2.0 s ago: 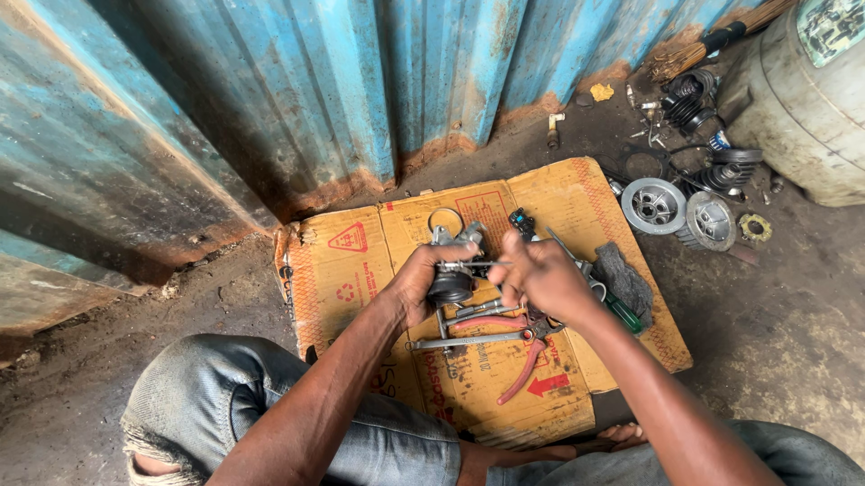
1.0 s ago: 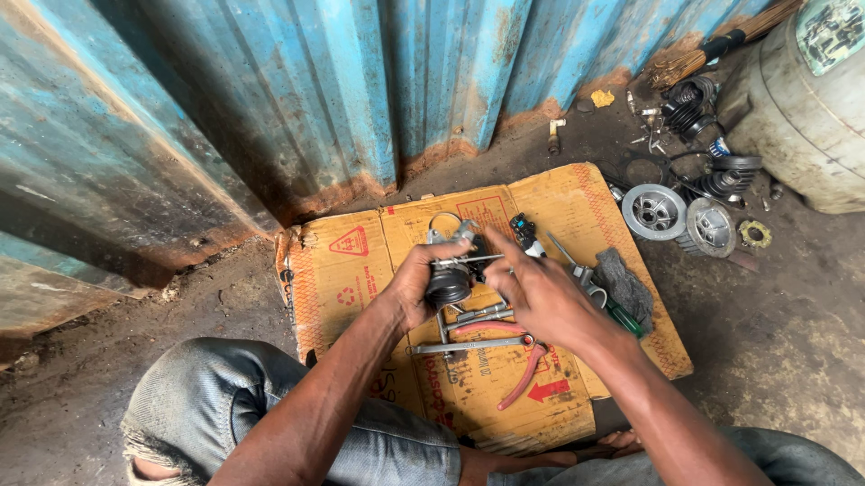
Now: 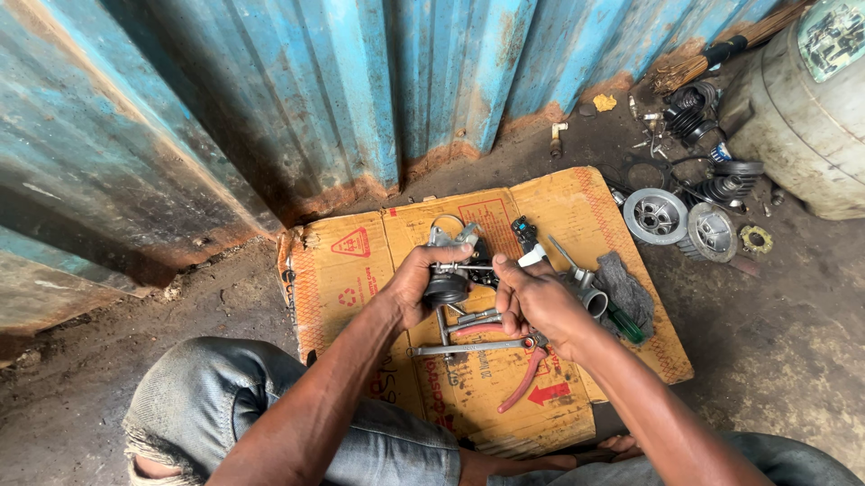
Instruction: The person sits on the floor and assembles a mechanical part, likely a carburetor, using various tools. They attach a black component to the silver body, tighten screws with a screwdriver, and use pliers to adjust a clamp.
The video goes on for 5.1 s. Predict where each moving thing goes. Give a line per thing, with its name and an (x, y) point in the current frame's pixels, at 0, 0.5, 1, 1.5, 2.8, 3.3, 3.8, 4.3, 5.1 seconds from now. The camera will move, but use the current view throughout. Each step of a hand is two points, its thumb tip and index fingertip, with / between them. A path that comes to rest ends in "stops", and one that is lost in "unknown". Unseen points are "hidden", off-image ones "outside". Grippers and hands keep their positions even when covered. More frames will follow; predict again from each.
silver carburetor body with black rubber collar: (449, 270) (452, 273) (452, 274) (452, 256) (464, 262) (456, 256) (453, 255) (467, 262) (457, 276)
thin metal hex key: (473, 267) (472, 268) (475, 268) (484, 272) (501, 280) (493, 274) (486, 267) (484, 269) (481, 273)
left hand: (468, 246)/(472, 260) (470, 247)/(474, 263) (467, 244)/(475, 261) (478, 255)/(454, 228) (494, 289)/(460, 219) (483, 261)/(455, 229) (474, 253)/(463, 233) (483, 286)/(458, 226) (473, 253)/(476, 268)
right hand: (502, 262)/(499, 306) (513, 278)/(498, 271) (512, 269)/(501, 251) (502, 263)/(511, 305) (513, 279)/(523, 301) (513, 247)/(497, 286) (498, 255)/(508, 264) (505, 273)/(523, 304) (507, 258)/(506, 277)

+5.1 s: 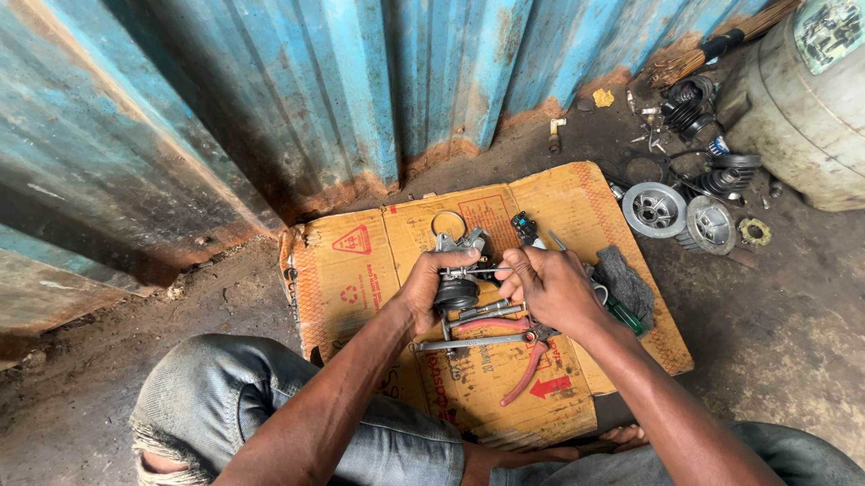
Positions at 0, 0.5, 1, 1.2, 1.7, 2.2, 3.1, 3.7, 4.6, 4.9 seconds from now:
silver carburetor body with black rubber collar: (457, 273) (458, 273) (456, 276) (456, 277) (456, 277) (459, 266) (442, 261) (451, 265) (457, 269) (446, 251)
thin metal hex key: (481, 270) (477, 272) (475, 264) (475, 266) (472, 268) (491, 266) (494, 283) (473, 260) (470, 261) (485, 280)
left hand: (473, 250)/(476, 265) (472, 247)/(477, 262) (466, 249)/(475, 269) (466, 249)/(475, 268) (467, 250)/(476, 268) (478, 250)/(470, 254) (444, 230)/(454, 238) (452, 234)/(466, 245) (464, 241)/(473, 255) (467, 241)/(446, 237)
right hand: (507, 254)/(506, 274) (499, 260)/(490, 269) (505, 264)/(498, 257) (504, 268)/(496, 258) (497, 274)/(489, 256) (507, 252)/(505, 264) (496, 263)/(491, 268) (490, 265)/(486, 261) (478, 269)/(475, 260) (477, 269)/(473, 267)

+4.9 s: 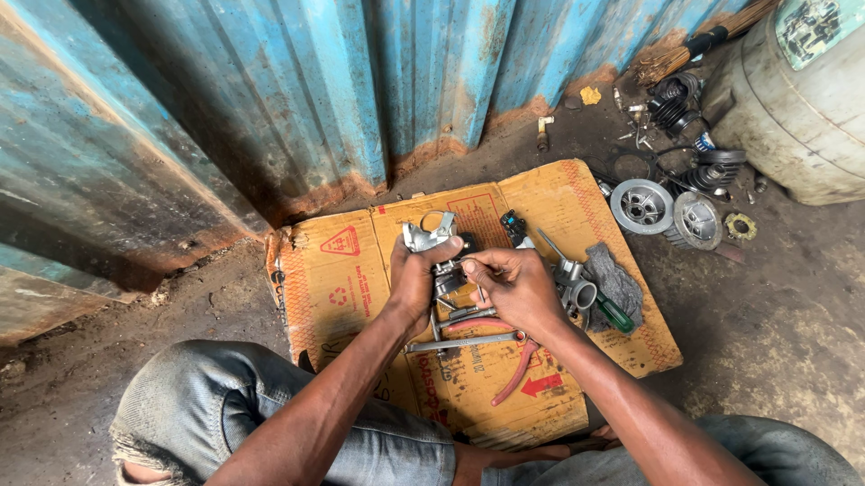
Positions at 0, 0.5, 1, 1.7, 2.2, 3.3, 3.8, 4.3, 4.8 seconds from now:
silver carburetor body with black rubber collar: (435, 252) (434, 246) (453, 252) (443, 258) (442, 258) (446, 276) (436, 262) (428, 246) (425, 244)
thin metal hex key: (474, 281) (485, 293) (485, 267) (463, 259) (461, 260) (451, 267) (451, 264) hidden hidden
left hand: (456, 242)/(435, 238) (464, 248)/(412, 210) (482, 263)/(440, 220) (458, 244)/(457, 234) (453, 245)/(457, 244) (446, 252)/(458, 261) (449, 246)/(451, 252) (449, 249)/(419, 228) (449, 248)/(413, 224)
right hand: (467, 269)/(462, 268) (469, 272)/(472, 284) (486, 278)/(490, 285) (474, 263)/(470, 260) (469, 263)/(465, 261) (461, 273)/(458, 262) (458, 265)/(459, 268) (459, 267)/(462, 282) (458, 261)/(460, 287)

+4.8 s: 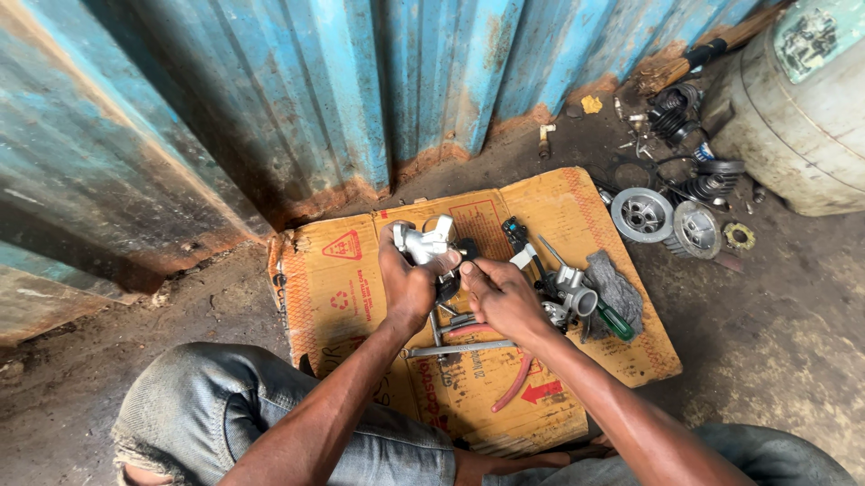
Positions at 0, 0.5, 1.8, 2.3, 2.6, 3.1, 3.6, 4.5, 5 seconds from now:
silver carburetor body with black rubber collar: (428, 250) (434, 245) (438, 249) (449, 254) (450, 256) (448, 258) (454, 256) (439, 266) (440, 271)
left hand: (453, 254)/(416, 230) (463, 253)/(417, 215) (424, 228)/(423, 230) (440, 233)/(434, 236) (444, 237)/(435, 236) (446, 240)/(435, 239) (446, 238)/(437, 238) (433, 231)/(431, 239) (436, 236)/(452, 245)
right hand: (461, 267)/(462, 293) (469, 264)/(479, 297) (457, 276)/(466, 314) (463, 277)/(470, 314) (456, 277)/(462, 312) (455, 287)/(461, 318) (464, 288)/(464, 318) (476, 284)/(468, 312) (486, 274)/(486, 293)

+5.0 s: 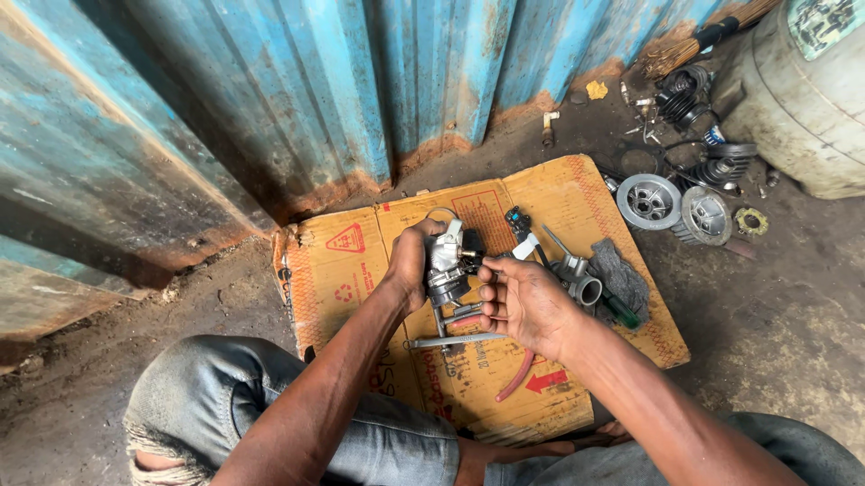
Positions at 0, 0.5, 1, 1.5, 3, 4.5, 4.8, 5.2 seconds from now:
silver carburetor body with black rubber collar: (445, 259) (429, 249) (394, 233) (413, 246) (438, 302) (423, 280) (415, 270) (429, 281)
thin metal hex key: (480, 269) (490, 300) (499, 328) (508, 353) stops
flat black metal bracket: hidden (474, 266) (474, 266) (466, 265) (513, 282) (501, 240) (460, 254) (482, 277)
left hand: (440, 224)/(456, 233) (418, 219)/(435, 222) (372, 220)/(384, 218) (391, 227)/(409, 227) (461, 263)/(471, 256) (438, 248)/(467, 255) (425, 233)/(448, 242) (443, 241)/(462, 258)
right hand: (490, 261)/(490, 279) (521, 237)/(519, 257) (526, 314)/(508, 315) (491, 274)/(478, 259) (499, 249)/(485, 259) (516, 230)/(514, 219) (489, 288)/(475, 263) (483, 268)/(475, 257)

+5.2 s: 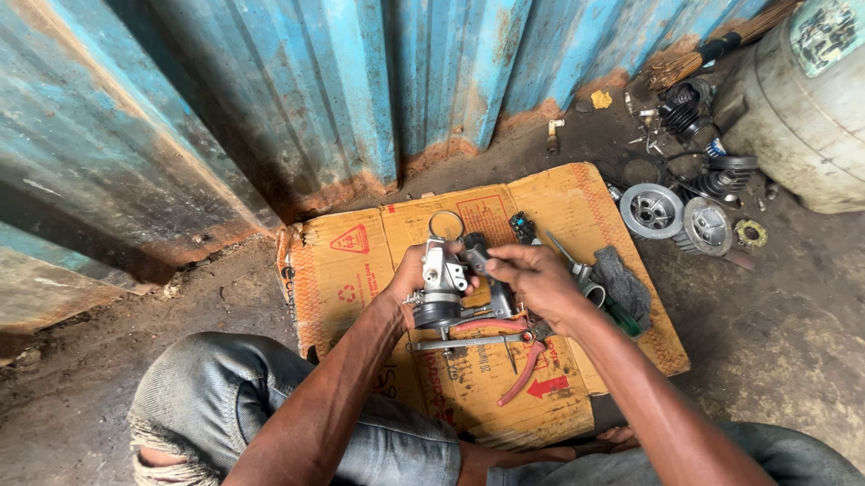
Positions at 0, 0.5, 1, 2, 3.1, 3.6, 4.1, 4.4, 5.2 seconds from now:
silver carburetor body with black rubber collar: (439, 283) (448, 281) (444, 286) (442, 287) (396, 244) (390, 240) (394, 244) (402, 247) (404, 249)
flat black metal bracket: (492, 281) (483, 298) (476, 296) (478, 296) (429, 238) (422, 231) (428, 237) (434, 239) (439, 243)
left hand: (454, 244)/(472, 261) (447, 240)/(467, 250) (435, 247)/(466, 245) (434, 249)/(459, 248) (378, 220)/(399, 206) (371, 217)/(386, 203) (373, 219)/(394, 206) (383, 219)/(398, 207) (388, 219)/(401, 209)
right hand: (494, 272)/(485, 261) (476, 273)/(472, 271) (471, 277)/(471, 273) (471, 273)/(480, 285) (525, 293)/(505, 283) (507, 263)/(511, 238) (481, 262)/(476, 244) (494, 278)/(492, 270) (527, 280)/(530, 287)

